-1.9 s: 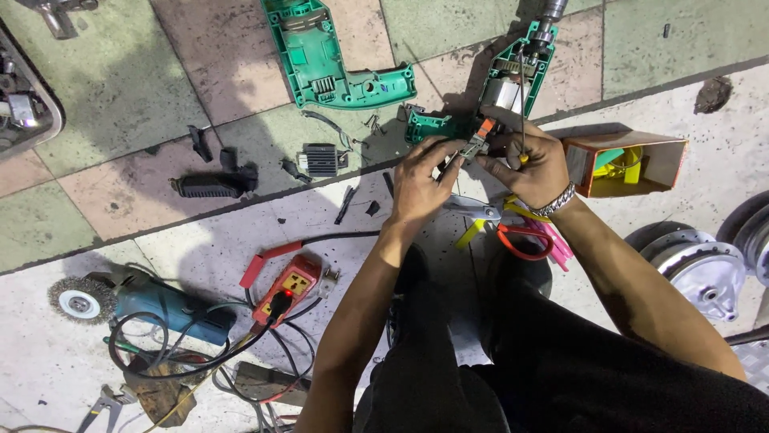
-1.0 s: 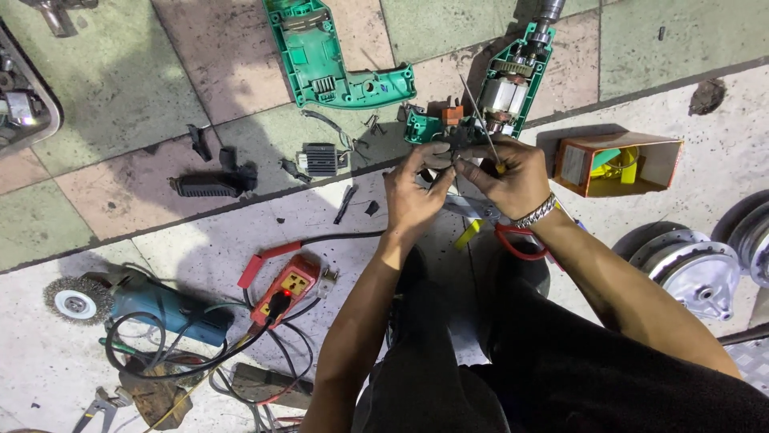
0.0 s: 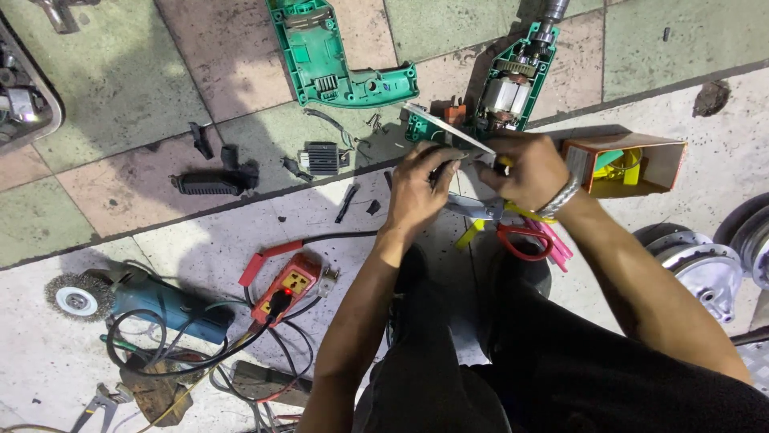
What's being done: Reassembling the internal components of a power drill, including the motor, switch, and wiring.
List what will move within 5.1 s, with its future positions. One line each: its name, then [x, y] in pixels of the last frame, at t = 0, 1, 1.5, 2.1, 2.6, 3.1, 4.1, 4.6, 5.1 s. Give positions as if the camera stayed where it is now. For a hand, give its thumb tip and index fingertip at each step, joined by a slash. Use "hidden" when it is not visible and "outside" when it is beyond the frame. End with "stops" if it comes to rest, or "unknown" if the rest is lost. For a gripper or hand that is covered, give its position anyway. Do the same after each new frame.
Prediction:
yellow-handled screwdriver: [483, 148] [489, 138] [499, 140] hidden hidden [484, 141] stops
scissors with red and yellow handles: [502, 221] [502, 221] [502, 221] [502, 221] [511, 230] [576, 215] [488, 184] stops
left hand: [453, 161]/[458, 155] [457, 168]/[459, 162] [449, 163]/[449, 157] [443, 154]/[443, 147] [443, 151]/[442, 143] [443, 163]/[441, 151] [448, 162]/[444, 156] [445, 162]/[439, 156] [442, 158]/[438, 154]
right hand: [482, 172]/[488, 158] [470, 148]/[476, 152] [477, 145]/[480, 141] [489, 244]/[490, 240] [520, 250]/[515, 212] [569, 231]/[571, 200] [482, 212]/[483, 173] [481, 204]/[484, 171] [465, 194]/[478, 176]

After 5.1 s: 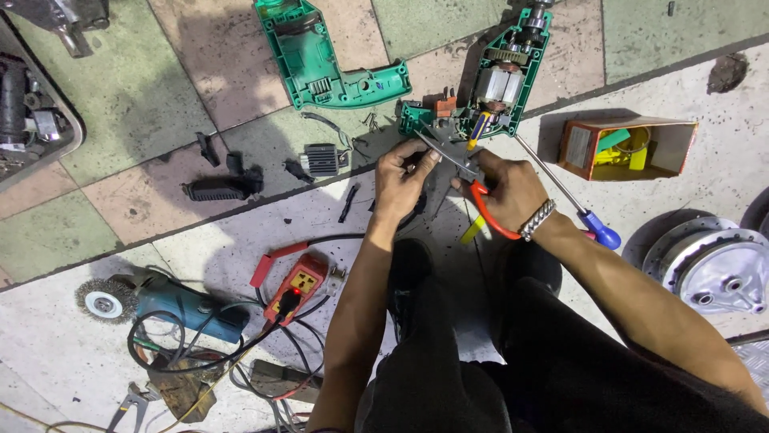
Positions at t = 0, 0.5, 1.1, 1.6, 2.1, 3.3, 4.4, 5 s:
scissors with red and yellow handles: [472, 174] [471, 175] [472, 172] [515, 208] [505, 210] stops
black power cord: [358, 236] [358, 236] [357, 236] [354, 239] [401, 244] [397, 241] [398, 232] [362, 230]
left hand: [434, 153]/[430, 149] [437, 152]/[438, 152] [432, 151]/[437, 149] [429, 153]/[434, 139] [425, 169]/[424, 162] [426, 183]/[419, 181] [404, 161]/[400, 148] [425, 141]/[422, 135]
right hand: [458, 188]/[471, 169] [452, 192]/[464, 170] [452, 183]/[457, 182] [518, 229]/[517, 201] [424, 179]/[424, 169] [429, 171]/[432, 171] [461, 139]/[459, 121] [440, 140]/[443, 120]

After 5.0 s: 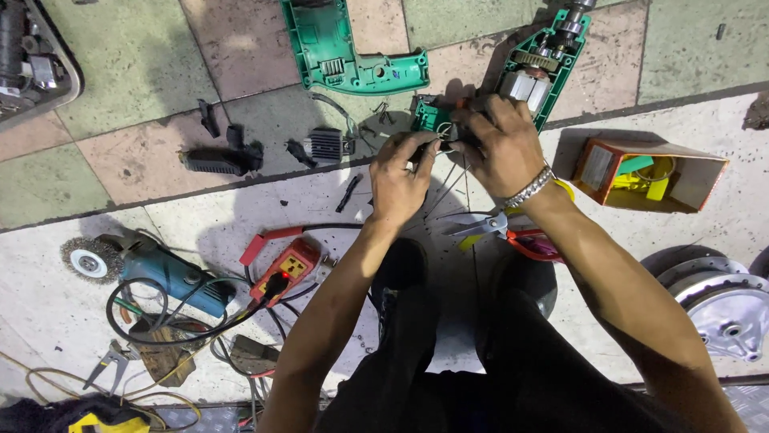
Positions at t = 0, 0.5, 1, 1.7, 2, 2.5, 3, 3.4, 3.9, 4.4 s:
yellow-handled screwdriver: hidden hidden hidden hidden hidden [488, 156] [601, 175] [566, 162] [554, 159] [549, 154]
black power cord: [358, 226] [358, 212] [363, 212] [351, 215] [397, 214] [340, 229] [336, 229] stops
left hand: [437, 142]/[435, 135] [441, 142]/[447, 133] [439, 146]/[449, 135] [439, 139]/[447, 131] [438, 134]/[444, 125] [439, 139]/[440, 135] [438, 139]/[440, 123] stops
right hand: [453, 143]/[459, 123] [457, 149]/[464, 119] [457, 147]/[466, 123] [463, 146]/[465, 124] [457, 145]/[463, 126] [471, 178]/[484, 175] [579, 185]/[580, 164] [564, 172]/[580, 167] [546, 167]/[567, 154] [542, 163]/[560, 150]

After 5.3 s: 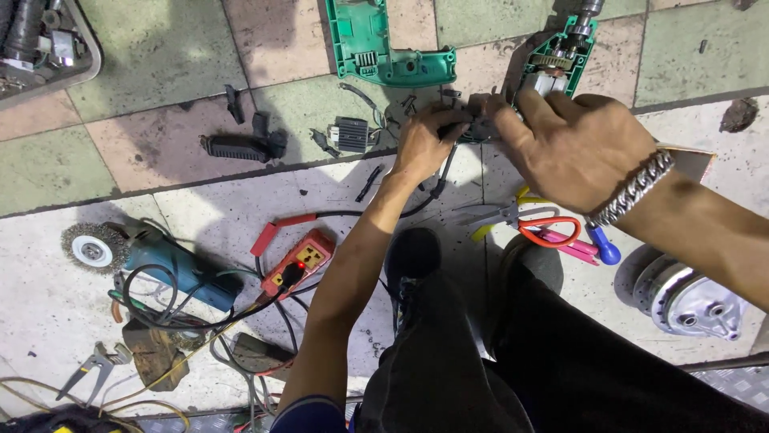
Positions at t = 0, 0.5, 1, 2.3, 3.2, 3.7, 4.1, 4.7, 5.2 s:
yellow-handled screwdriver: [511, 111] [513, 114] [515, 119] [512, 120] [577, 177] [519, 215] [496, 212] stops
black power cord: [358, 214] [357, 215] [357, 215] [358, 216] [353, 222] [373, 210] [368, 207] stops
left hand: [467, 125]/[469, 116] [466, 124]/[469, 116] [465, 125]/[469, 118] [468, 124]/[468, 117] [436, 136]/[437, 120] [443, 189]/[433, 180] [440, 187]/[428, 171] stops
right hand: [512, 154]/[498, 105] [515, 148]/[480, 104] [521, 138]/[490, 100] [533, 154]/[514, 131] [568, 180]/[592, 172] [539, 215]/[542, 204] [502, 224]/[507, 210] stops

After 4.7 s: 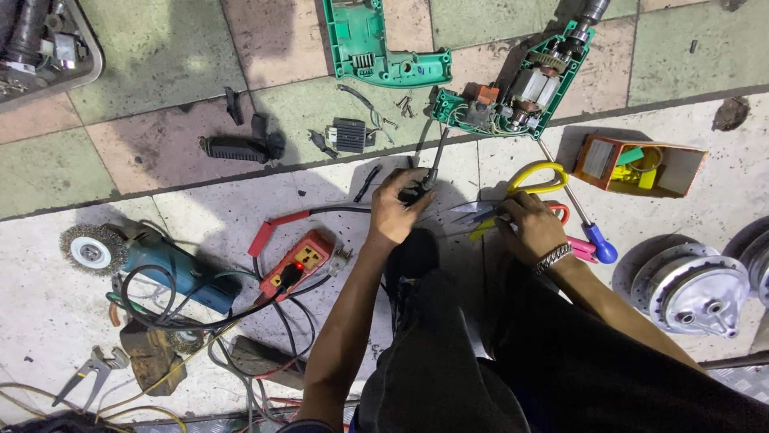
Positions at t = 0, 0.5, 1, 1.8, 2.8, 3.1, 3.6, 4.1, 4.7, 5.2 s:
drill switch with orange trigger: [483, 105] [483, 105] [483, 105] [483, 105] [483, 105] [483, 105] [490, 124] [488, 126] stops
yellow-handled screwdriver: [493, 214] [492, 214] [493, 214] hidden [559, 215] [641, 179] [615, 150] [610, 157] [535, 166] [513, 154]
black power cord: [363, 209] [362, 210] [363, 209] [427, 226] [388, 219] [401, 222] stops
left hand: [433, 194]/[425, 174] [434, 194]/[427, 175] [434, 185]/[423, 165] [385, 231]/[397, 201] [445, 162]/[441, 153] [491, 153]/[482, 117] [504, 146]/[483, 107] [504, 145]/[483, 107] [497, 143]/[484, 111] [501, 152]/[475, 114]
right hand: [499, 224]/[502, 211] [499, 224]/[503, 212] [498, 220]/[504, 202] [551, 156]/[562, 114] [573, 217]/[572, 210] [670, 180]/[677, 178] [628, 151]/[628, 147] [623, 147]/[628, 148] [541, 169]/[542, 174] [523, 195]/[538, 154]

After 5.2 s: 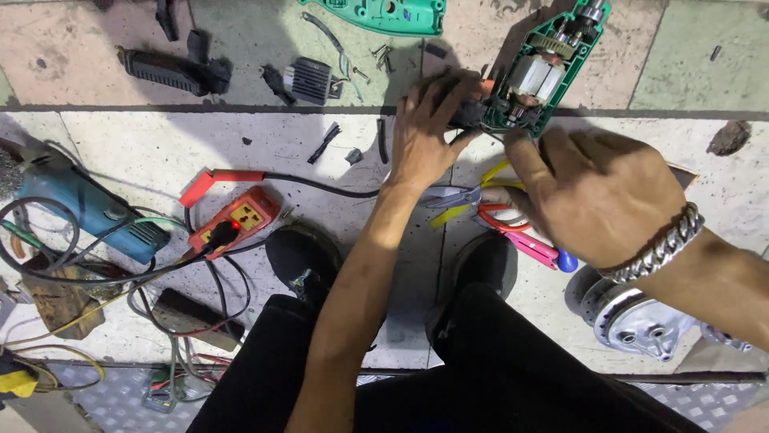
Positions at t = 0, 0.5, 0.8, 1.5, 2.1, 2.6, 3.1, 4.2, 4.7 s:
yellow-handled screwdriver: [496, 137] [496, 116] [496, 106] [496, 87] [489, 85] [609, 167] [596, 166] [574, 165] [500, 152]
left hand: [486, 132]/[465, 81] [462, 132]/[449, 128] [461, 138]/[456, 123] [460, 129]/[454, 133] [465, 128]/[456, 131] [482, 144]/[453, 102] [482, 140]/[450, 105] [476, 142]/[451, 108] [478, 148]/[443, 158]
right hand: [497, 190]/[525, 143] [531, 140]/[513, 129] [531, 144]/[515, 140] [492, 133]/[496, 110] [479, 128]/[490, 106] [604, 172]/[627, 162] [593, 168]/[614, 160] [576, 173]/[587, 157] [514, 163]/[519, 161]

